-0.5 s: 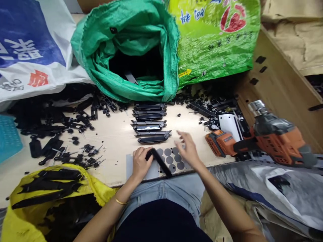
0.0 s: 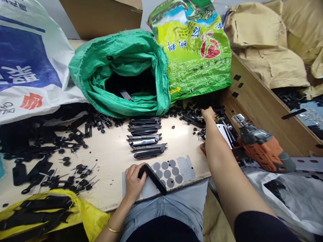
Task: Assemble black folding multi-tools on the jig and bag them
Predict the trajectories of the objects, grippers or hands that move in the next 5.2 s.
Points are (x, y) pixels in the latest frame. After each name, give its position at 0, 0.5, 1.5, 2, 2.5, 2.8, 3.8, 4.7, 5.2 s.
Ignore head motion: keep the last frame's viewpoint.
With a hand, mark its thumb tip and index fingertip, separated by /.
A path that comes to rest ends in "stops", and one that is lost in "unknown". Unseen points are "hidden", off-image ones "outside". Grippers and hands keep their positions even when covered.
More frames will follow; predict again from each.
black folding multi-tool body: (153, 177) (154, 177) (163, 175) (162, 183) (166, 187) (164, 188) (146, 164) stops
black forked tool arm: hidden (192, 121) (185, 160) (181, 159) (178, 159) (174, 162) (173, 166) stops
thin metal pin with black knob: hidden hidden hidden hidden hidden hidden hidden (187, 145) (182, 152)
left hand: (144, 170)/(146, 164) (144, 170)/(145, 164) (165, 174)/(164, 171) (169, 185)/(167, 184) (168, 196)/(169, 190) (165, 195)/(166, 190) (154, 165)/(160, 159) (104, 161)/(89, 152) (112, 154)/(109, 148)
right hand: (200, 110)/(206, 109) (194, 131)/(196, 119) (180, 163)/(185, 169) (175, 161)/(170, 164) (172, 163)/(166, 176) (169, 162)/(167, 175) (197, 135)/(197, 131) (187, 143)/(188, 140) (183, 153)/(184, 147)

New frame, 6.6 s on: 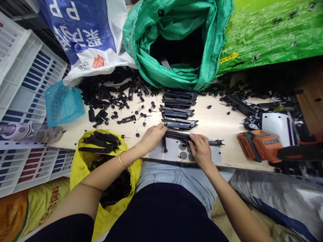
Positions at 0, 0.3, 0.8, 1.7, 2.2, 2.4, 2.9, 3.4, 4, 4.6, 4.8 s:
black folding multi-tool body: (177, 135) (176, 135) (176, 136) (167, 143) (171, 166) (176, 167) (201, 171) (185, 138) (180, 136) stops
black forked tool arm: (211, 143) (211, 143) (210, 143) (188, 158) (187, 175) (195, 177) hidden hidden hidden hidden hidden
orange cordless impact driver: (285, 149) (285, 149) (285, 149) (285, 149) (285, 149) (285, 149) (285, 149) outside (274, 110) (190, 74) (192, 77)
left hand: (160, 132)/(165, 132) (161, 133)/(164, 129) (165, 143)/(160, 130) (171, 155)/(187, 142) (165, 166)/(178, 155) (172, 177)/(184, 161) (218, 204)/(208, 158) (194, 147)/(197, 134) (195, 102)/(184, 89) (196, 103)/(185, 96) (195, 104)/(187, 99)
right hand: (190, 142)/(188, 135) (191, 145)/(189, 135) (193, 144)/(189, 134) (188, 161)/(190, 157) (187, 178)/(195, 174) (194, 181)/(202, 176) (214, 179)/(196, 171) (298, 177)/outside (249, 117)/(249, 113) (182, 87)/(178, 86) (184, 92)/(181, 90)

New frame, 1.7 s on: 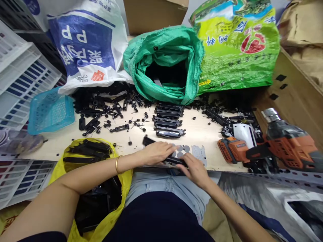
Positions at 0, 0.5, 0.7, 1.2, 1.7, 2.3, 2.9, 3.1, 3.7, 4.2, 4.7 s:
black folding multi-tool body: (159, 149) (163, 170) (168, 169) (190, 168) (175, 145) (171, 143) stops
black forked tool arm: (178, 161) (180, 174) (186, 174) hidden hidden hidden hidden hidden hidden hidden hidden
orange cordless impact driver: (270, 147) (270, 147) (270, 147) (270, 147) (277, 153) (234, 119) (178, 93) (180, 95) (175, 101) (172, 111) (174, 125)
left hand: (162, 161)/(177, 147) (157, 170)/(169, 159) (165, 177)/(175, 161) (201, 184)/(193, 154) (183, 153)/(185, 141) (182, 114)/(173, 103) (183, 115)/(174, 109) (182, 115)/(176, 112) (182, 120)/(178, 117) (184, 129)/(178, 124) (187, 140)/(180, 134)
right hand: (178, 165)/(180, 161) (177, 179)/(184, 175) (183, 179)/(190, 175) (198, 171)/(185, 169) (258, 171)/(272, 166) (221, 125)/(221, 123) (172, 101)/(169, 100) (173, 105)/(171, 103) (169, 112)/(165, 110) (168, 122)/(164, 119) (171, 135)/(166, 132)

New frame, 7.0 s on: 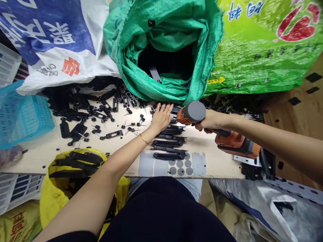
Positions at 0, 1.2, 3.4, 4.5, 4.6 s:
black folding multi-tool body: (169, 156) (169, 156) (172, 155) (193, 184) (194, 183)
orange cordless impact driver: (212, 126) (221, 162) (277, 183) stops
left hand: (173, 115)/(173, 104) (170, 138)/(173, 127) (181, 164)/(183, 161) (199, 207)/(199, 185) (194, 203)/(199, 179)
right hand: (196, 131)/(193, 126) (207, 166)/(199, 157) (256, 181)/(252, 175) (204, 182)/(203, 173) (205, 181)/(202, 173)

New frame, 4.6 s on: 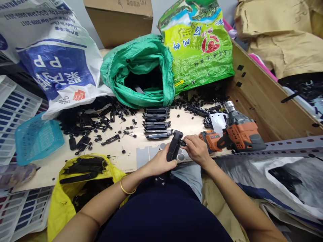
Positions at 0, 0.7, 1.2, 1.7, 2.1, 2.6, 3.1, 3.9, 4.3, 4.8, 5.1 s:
black folding multi-tool body: (174, 148) (171, 147) (168, 150) (154, 145) (154, 147) (150, 143) (147, 131) stops
black folded multi-tool: (158, 135) (158, 135) (158, 135) (158, 135) (153, 135) (164, 129) (172, 129) (174, 132) (170, 134) (169, 140) (156, 142)
left hand: (177, 162)/(178, 146) (172, 159)/(174, 145) (163, 157)/(165, 143) (155, 137)/(153, 138) (154, 137)/(153, 138) (150, 140)/(132, 130) unknown
right hand: (182, 145)/(181, 142) (176, 143)/(179, 146) (176, 138)/(176, 148) (165, 119)/(168, 121) (161, 139)/(160, 139) (174, 134)/(175, 135) (181, 144)/(183, 149) (174, 143)/(175, 153) (175, 150)/(176, 153) (168, 151)/(168, 156) (169, 141)/(173, 146)

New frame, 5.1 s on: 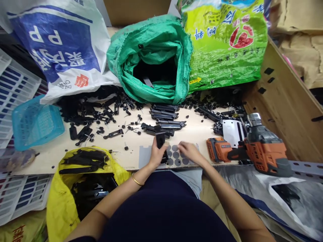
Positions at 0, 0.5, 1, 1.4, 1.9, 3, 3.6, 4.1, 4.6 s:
black folded multi-tool: (161, 143) (165, 128) (167, 129) (167, 131) hidden hidden hidden hidden hidden
black folded multi-tool: (171, 125) (172, 122) (167, 119) (170, 121) (155, 112) (164, 129) (163, 135) (163, 137) (165, 138)
left hand: (168, 142)/(163, 138) (167, 133)/(163, 123) (168, 135)/(163, 124) (168, 134)/(163, 124) (171, 118)/(171, 105) unknown
right hand: (176, 146)/(179, 151) (179, 127)/(179, 127) (172, 117)/(173, 116) (175, 115)/(176, 116) (177, 124)/(179, 124) (170, 141)/(172, 148) (170, 133)/(175, 143) (169, 114)/(169, 109) (162, 122)/(166, 122)

